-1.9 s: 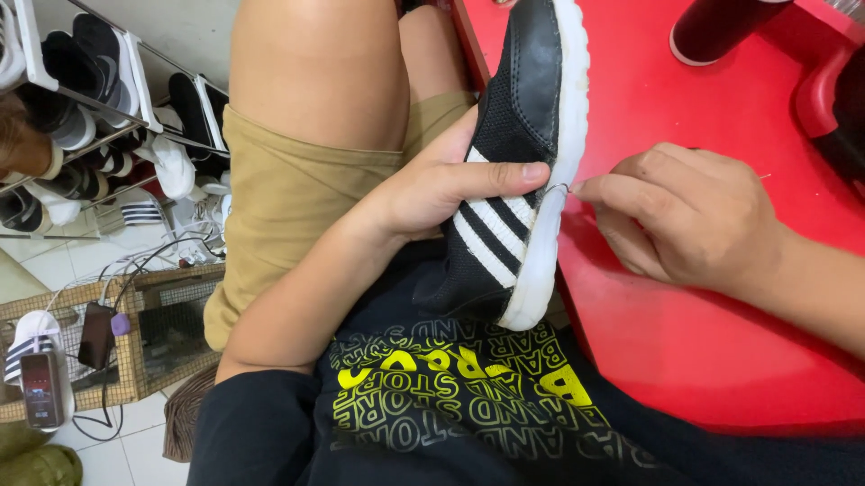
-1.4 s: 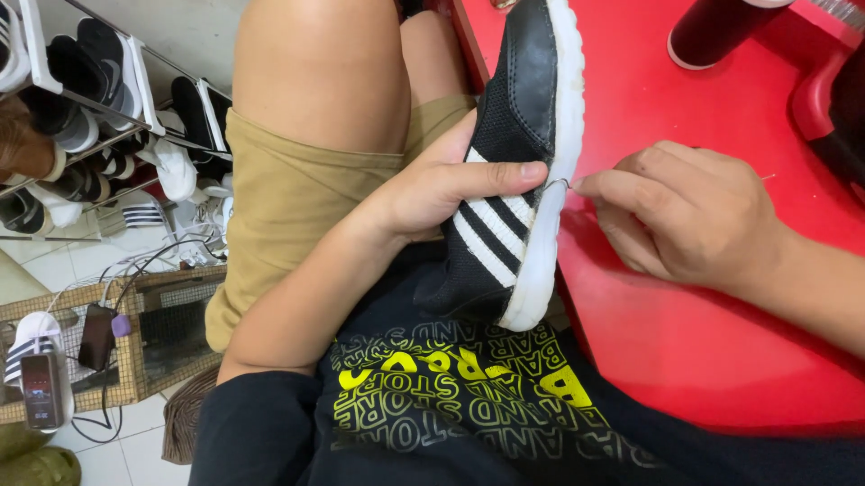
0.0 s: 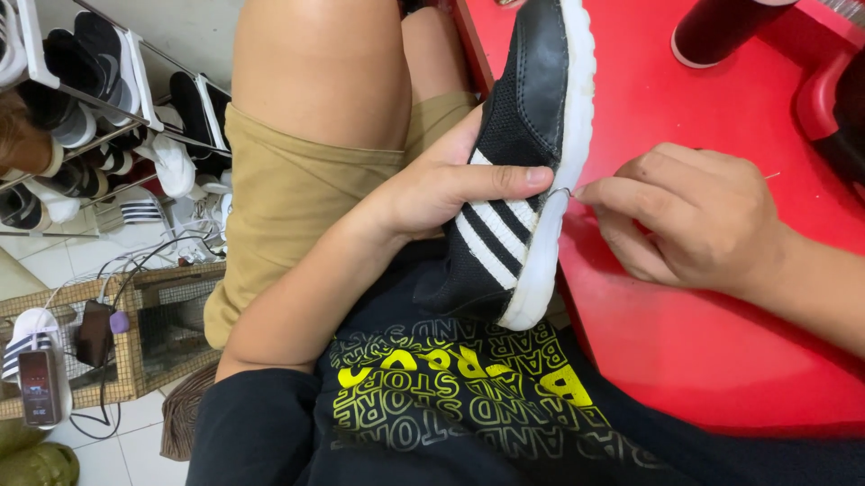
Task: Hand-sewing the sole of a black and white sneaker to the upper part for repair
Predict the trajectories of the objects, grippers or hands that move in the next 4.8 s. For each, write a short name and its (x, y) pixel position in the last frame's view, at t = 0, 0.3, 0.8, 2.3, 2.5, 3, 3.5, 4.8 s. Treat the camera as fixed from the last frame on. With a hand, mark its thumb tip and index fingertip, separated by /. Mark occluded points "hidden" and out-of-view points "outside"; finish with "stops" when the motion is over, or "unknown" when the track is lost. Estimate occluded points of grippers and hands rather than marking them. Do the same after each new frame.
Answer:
right hand: (602, 191)/(589, 189) (599, 192)/(588, 187) (602, 191)/(596, 178) (595, 181)/(581, 177) (608, 173)/(592, 172) stops

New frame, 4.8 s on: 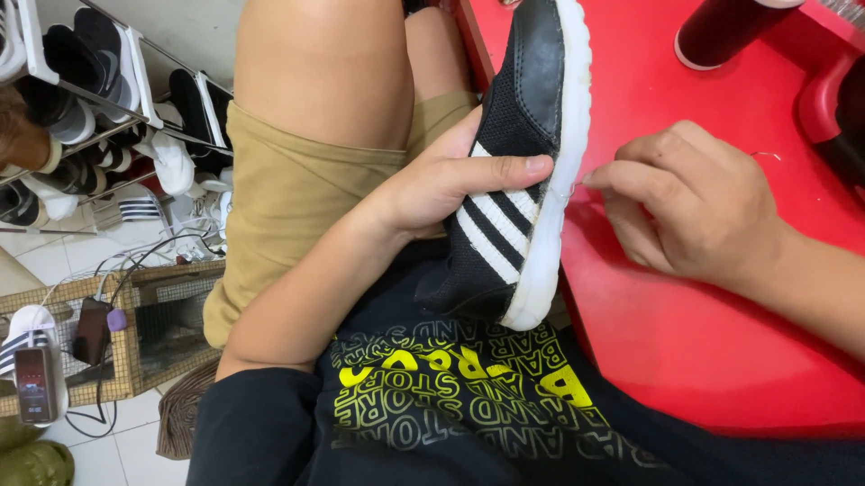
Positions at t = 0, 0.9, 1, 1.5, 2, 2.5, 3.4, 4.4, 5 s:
black and white striped sneaker: (527, 149) (527, 149) (527, 149) (527, 149) (526, 149) (526, 149) (525, 150) (532, 52) (553, 69)
curved needle with thread: (570, 196) (569, 200) (566, 203) (569, 202) (568, 200) (569, 199) (566, 203) (592, 202) (576, 215)
left hand: (544, 167)/(552, 130) (545, 170)/(548, 136) (547, 170)/(551, 133) (545, 170)/(550, 130) (543, 170)/(553, 125) (543, 170)/(553, 126) (544, 170)/(554, 134) (584, 94)/outside (541, 101)/outside
right hand: (612, 171)/(598, 169) (606, 180)/(596, 176) (602, 186)/(593, 180) (603, 180)/(596, 177) (603, 178)/(593, 179) (603, 178)/(593, 179) (615, 176)/(592, 177) (627, 172)/(615, 178) (627, 189)/(605, 196)

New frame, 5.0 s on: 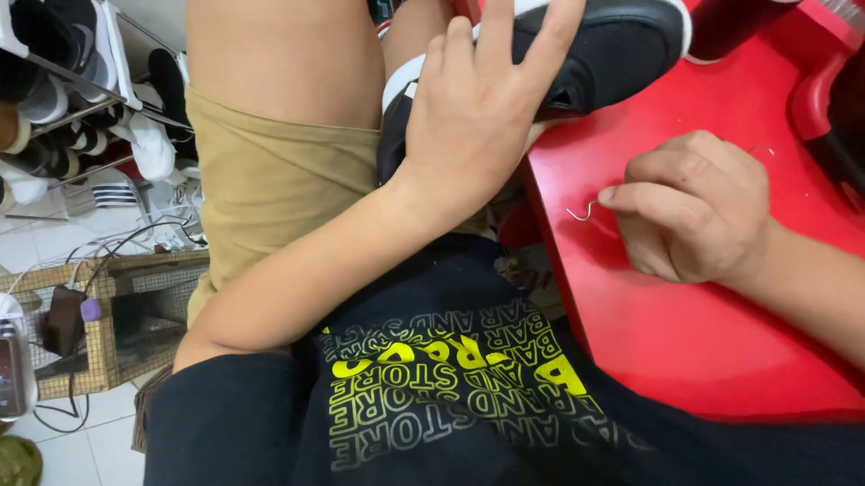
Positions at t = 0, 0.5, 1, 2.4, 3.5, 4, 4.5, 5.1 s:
black and white striped sneaker: (568, 68) (497, 175) (521, 222) (538, 146) stops
curved needle with thread: (585, 215) (588, 198) (560, 237) (558, 178) (554, 181) (557, 178) (559, 177) (554, 183)
left hand: (552, 99)/outside (496, 126)/(512, 108) (529, 271)/(524, 157) (552, 158)/(555, 92) (547, 157)/(546, 85) stops
right hand: (637, 190)/(616, 196) (629, 177)/(610, 182) (611, 222)/(581, 223) (608, 181)/(581, 169) (599, 191)/(577, 173) stops

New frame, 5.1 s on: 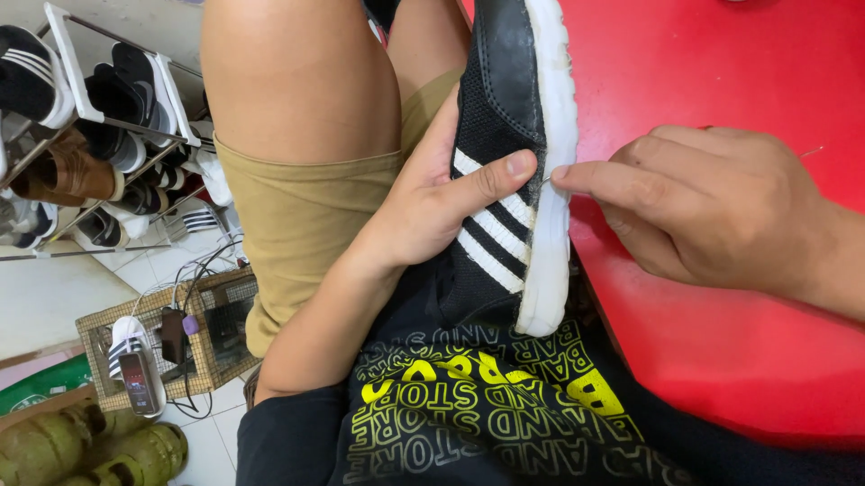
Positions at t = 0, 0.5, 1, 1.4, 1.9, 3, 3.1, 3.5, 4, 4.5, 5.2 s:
curved needle with thread: (547, 180) (549, 180) (551, 170) (550, 174) (547, 176) (549, 170) (551, 168) (546, 175) (545, 175) (553, 198) (553, 194)

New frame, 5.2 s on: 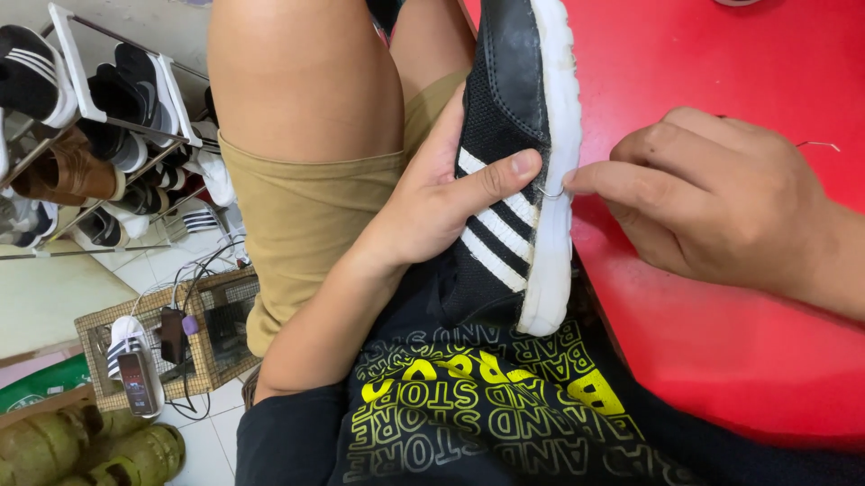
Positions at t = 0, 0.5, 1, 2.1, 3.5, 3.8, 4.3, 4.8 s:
curved needle with thread: (556, 194) (555, 193) (556, 193) (555, 195) (554, 196) (561, 183) (563, 178) (556, 191)
right hand: (604, 180)/(577, 175) (607, 178)/(578, 174) (604, 179)/(579, 172) (606, 178)/(578, 173) (607, 179)/(577, 173) (607, 169)/(583, 161) (609, 167)/(587, 158) (605, 175)/(581, 168)

